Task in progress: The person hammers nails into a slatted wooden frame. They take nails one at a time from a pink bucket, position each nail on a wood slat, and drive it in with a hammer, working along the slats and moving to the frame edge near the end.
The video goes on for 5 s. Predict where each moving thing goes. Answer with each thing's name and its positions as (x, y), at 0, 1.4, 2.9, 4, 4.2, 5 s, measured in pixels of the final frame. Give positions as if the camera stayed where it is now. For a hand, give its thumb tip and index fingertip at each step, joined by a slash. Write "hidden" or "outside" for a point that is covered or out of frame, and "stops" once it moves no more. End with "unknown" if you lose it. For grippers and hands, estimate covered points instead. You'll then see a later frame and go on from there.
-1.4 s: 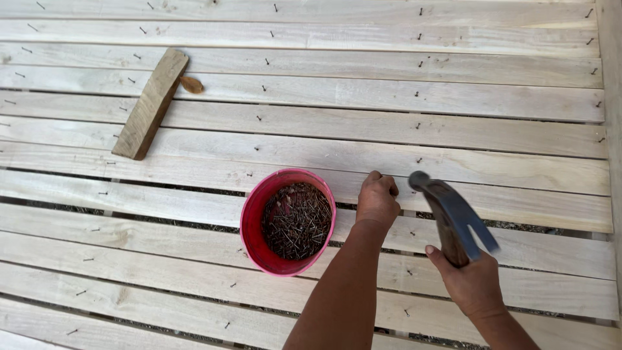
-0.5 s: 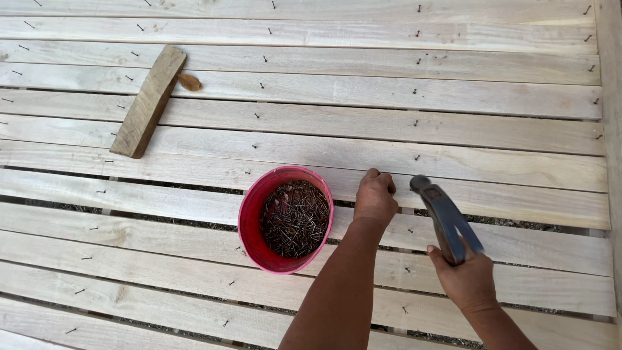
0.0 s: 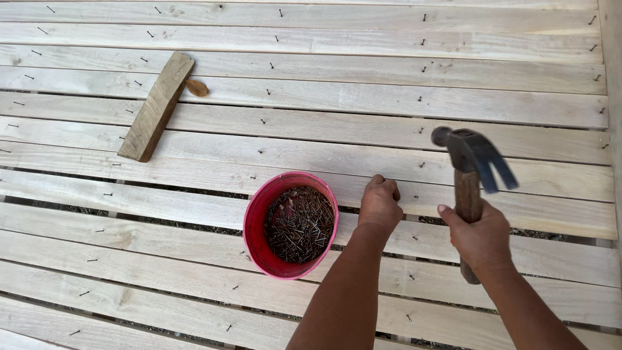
claw hammer with wooden handle: (467, 185) (476, 244) (463, 248) (455, 253) (455, 255) (468, 254)
pink bucket of nails: (291, 225) (310, 203) (363, 187) (350, 190) (350, 190) (354, 196)
left hand: (391, 208)/(397, 200) (359, 207)/(345, 180) (414, 200)/(404, 194) (379, 196)/(382, 186) (375, 189)/(377, 182) (328, 178)/(329, 177)
right hand: (440, 208)/(451, 223) (450, 255)/(461, 279) (442, 266)/(452, 276) (432, 270)/(439, 290) (432, 271)/(440, 290) (446, 273)/(458, 286)

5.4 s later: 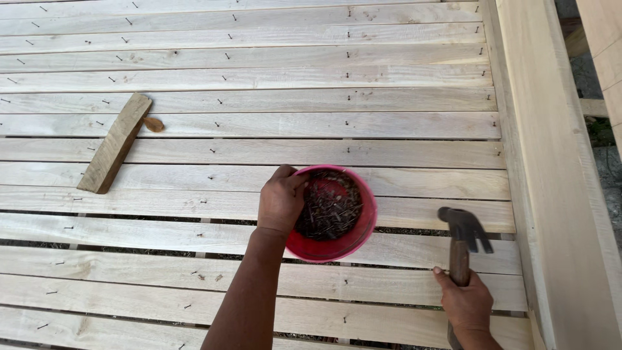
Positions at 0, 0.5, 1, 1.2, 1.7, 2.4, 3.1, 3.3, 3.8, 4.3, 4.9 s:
claw hammer with wooden handle: (460, 253) (498, 254) (498, 269) (504, 295) (499, 344) (487, 340) (475, 343) (473, 337) (469, 345) outside outside
pink bucket of nails: (328, 213) (403, 180) stops
small metal nail: hidden hidden hidden hidden (434, 268) (437, 249) (433, 253) (431, 249) (437, 245) (444, 242) (474, 325)
left hand: (304, 182)/(307, 177) (371, 174)/(373, 173) (425, 217)/(435, 205) (426, 225)/(433, 216) (435, 267)/(435, 265) (436, 250)/(434, 245) (431, 253)/(429, 247) (430, 249)/(428, 244) (436, 245)/(433, 240) (442, 244)/(442, 240) (471, 292)/(479, 293)
right hand: (434, 270)/(445, 286) (469, 265)/(479, 283) (470, 281)/(481, 300) (473, 303)/(482, 319) outside outside outside (448, 349)/outside outside outside outside

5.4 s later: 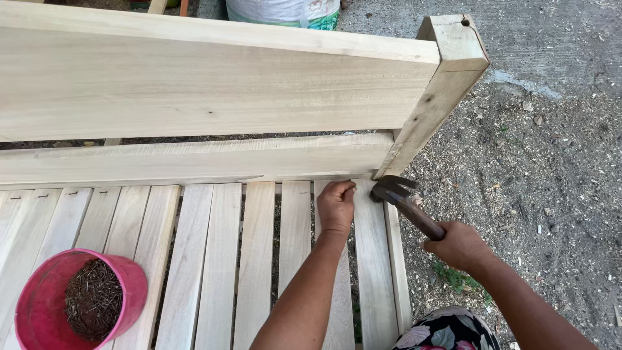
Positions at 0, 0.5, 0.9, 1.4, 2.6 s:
small metal nail: (353, 186) (366, 188) stops
left hand: (352, 187)/(353, 183) (365, 188)/(364, 185) stops

